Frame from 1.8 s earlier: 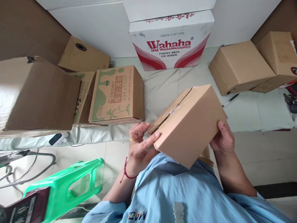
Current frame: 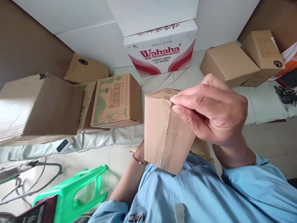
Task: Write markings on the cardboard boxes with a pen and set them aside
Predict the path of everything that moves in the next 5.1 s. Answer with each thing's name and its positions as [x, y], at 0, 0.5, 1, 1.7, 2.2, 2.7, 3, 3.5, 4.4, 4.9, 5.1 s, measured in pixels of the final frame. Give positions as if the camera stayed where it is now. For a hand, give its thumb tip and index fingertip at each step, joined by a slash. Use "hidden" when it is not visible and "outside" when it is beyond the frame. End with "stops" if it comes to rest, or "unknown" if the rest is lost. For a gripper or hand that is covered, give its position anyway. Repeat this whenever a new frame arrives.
plain brown taped cardboard box: [168, 131] [158, 100] [163, 108] [174, 107] [174, 106] [174, 106] [174, 107] [175, 106] [156, 114] [169, 107] [165, 104]
pen with translucent barrel: [221, 96] [221, 96] [221, 96] [221, 101] [259, 94] [217, 74] [214, 74] [213, 72] [228, 109] [223, 106] [223, 106]
right hand: [175, 105]/[168, 105] [161, 127]/[150, 129] [189, 140]/[181, 147] [223, 98]/[220, 101] [240, 90]/[249, 96] [202, 72]/[195, 82] [197, 72]/[190, 79] [192, 74]/[191, 80] [230, 115]/[227, 105] [199, 127]/[212, 114] [201, 126]/[211, 119]

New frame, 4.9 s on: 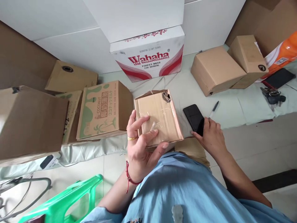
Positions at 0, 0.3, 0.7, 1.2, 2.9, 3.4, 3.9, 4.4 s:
plain brown taped cardboard box: [158, 118] [155, 114] [150, 113] [164, 88] [139, 87] [160, 98] [216, 95] [236, 55]
black smartphone: [195, 120] [195, 119] [198, 122] [201, 119] [188, 116] [187, 121] stops
left hand: [166, 142]/[158, 134] [144, 133]/[146, 122] [152, 129]/[130, 110] [162, 112]/[164, 80] [152, 115]/[105, 83] [138, 127]/[116, 93] [148, 117]/[147, 97] [145, 131]/[143, 129]
right hand: [193, 131]/[204, 118] [195, 129]/[204, 123] [197, 134]/[206, 122] [197, 130]/[208, 116] [187, 127]/[197, 113] [217, 131]/[208, 95] [243, 116]/[227, 104] [268, 62]/[257, 61]

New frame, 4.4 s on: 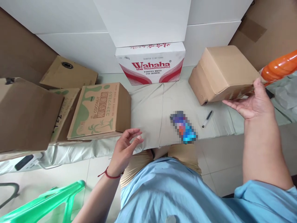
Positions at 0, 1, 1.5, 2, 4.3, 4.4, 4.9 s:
plain brown taped cardboard box: [227, 73] [245, 122] [233, 109] [231, 106] stops
cardboard box with green coconut print: [99, 111] [99, 111] [99, 111] [99, 111] [107, 109] [107, 109] [127, 121]
left hand: [142, 134]/[139, 132] [136, 140]/[135, 137] [138, 142]/[138, 141] [139, 138]/[140, 137] unknown
right hand: [252, 82]/[244, 80] [254, 142]/[250, 143] [218, 127]/[225, 131] unknown

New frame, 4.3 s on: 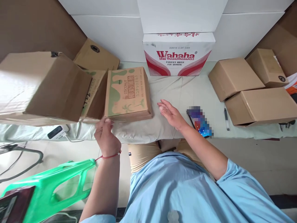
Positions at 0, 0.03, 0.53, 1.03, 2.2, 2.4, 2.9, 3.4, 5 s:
cardboard box with green coconut print: [130, 93] [130, 93] [150, 107] [157, 103] [155, 107] [153, 105] [164, 110] [158, 119] [154, 130]
right hand: [159, 107]/[158, 100] [160, 107]/[157, 100] [188, 112]/[188, 104] [184, 116]/[187, 110] [183, 135]/[187, 112] [174, 151]/[178, 126] [188, 129]/[192, 110] [187, 138]/[189, 121] [182, 152]/[189, 126]

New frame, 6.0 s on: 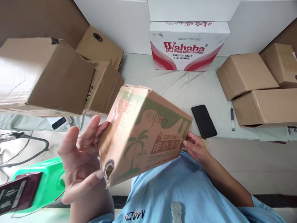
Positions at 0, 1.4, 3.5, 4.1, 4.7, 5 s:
pen with translucent barrel: [232, 119] [227, 121] hidden hidden outside [239, 123]
cardboard box with green coconut print: [144, 135] hidden [195, 103] [196, 103] [196, 102] [201, 100]
right hand: [184, 140]/[178, 133] [225, 118]/[221, 116] unknown

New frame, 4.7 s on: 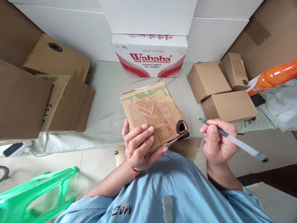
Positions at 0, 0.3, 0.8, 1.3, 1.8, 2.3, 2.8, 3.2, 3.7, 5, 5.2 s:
pen with translucent barrel: [233, 139] [201, 126] [197, 121] stops
black smartphone: [185, 134] [185, 134] [186, 120] [184, 118] [197, 129] [201, 129] [202, 123] hidden hidden [204, 138] [182, 131]
cardboard box with green coconut print: [154, 116] [154, 116] [155, 112] [154, 114] [157, 112] [158, 83] [158, 76] [161, 79] [160, 80] [161, 82] [161, 85]
left hand: [163, 144]/[154, 141] [153, 155]/[148, 142] [163, 139]/[165, 135] [161, 136]/[165, 136] [161, 139]/[165, 135] [160, 102]/[163, 94] [166, 96]/[175, 87] [165, 106]/[181, 101] [165, 109]/[175, 108] [166, 109]/[177, 105] [167, 117]/[177, 112]
right hand: [205, 126]/[205, 120] [203, 125]/[196, 120] [178, 133]/[186, 121] [176, 135]/[184, 125] [188, 136]/[199, 125] [190, 132]/[201, 123] [191, 131]/[202, 122] [188, 131]/[212, 113] [176, 133]/[206, 114] [183, 129]/[198, 118] [177, 133]/[186, 121]

